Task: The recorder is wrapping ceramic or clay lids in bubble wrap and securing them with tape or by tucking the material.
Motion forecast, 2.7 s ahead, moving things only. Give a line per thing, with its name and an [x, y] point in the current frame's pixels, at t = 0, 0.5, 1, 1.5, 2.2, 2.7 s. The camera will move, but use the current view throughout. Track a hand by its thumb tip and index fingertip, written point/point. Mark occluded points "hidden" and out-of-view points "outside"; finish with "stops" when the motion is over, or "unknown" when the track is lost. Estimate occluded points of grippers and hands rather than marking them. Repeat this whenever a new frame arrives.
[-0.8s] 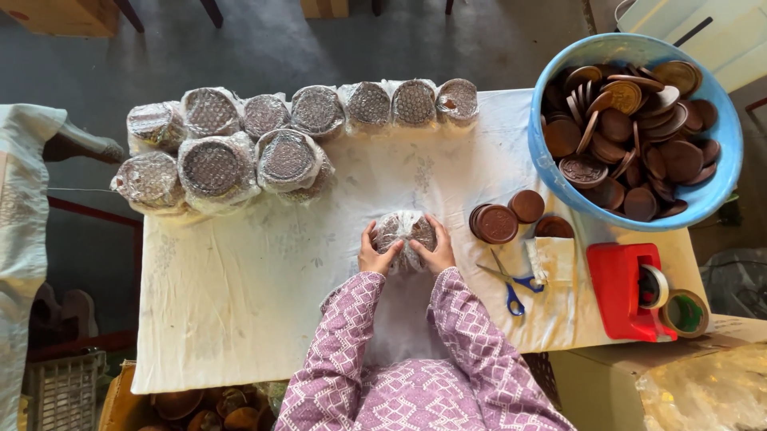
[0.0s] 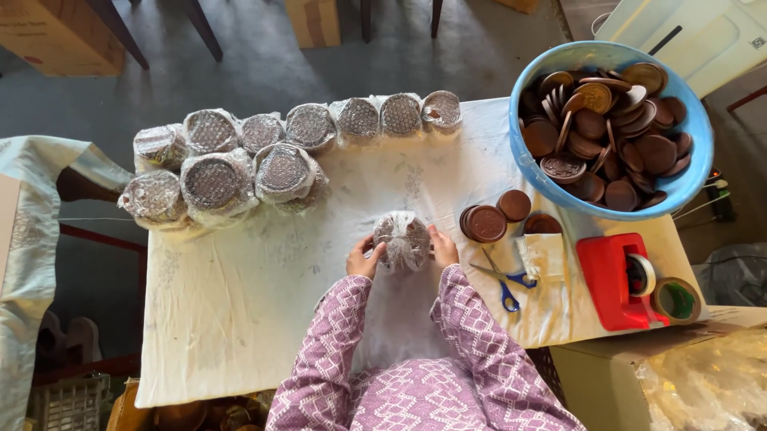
left hand: [383, 244]/[375, 234] [380, 273]/[381, 268] [405, 249]/[388, 230] [407, 250]/[392, 229] [366, 247]/[356, 235] [399, 261]/[382, 255]
right hand: [432, 226]/[426, 229] [432, 250]/[437, 235] [411, 243]/[417, 221] [407, 244]/[411, 221] [433, 235]/[440, 220] [432, 253]/[436, 249]

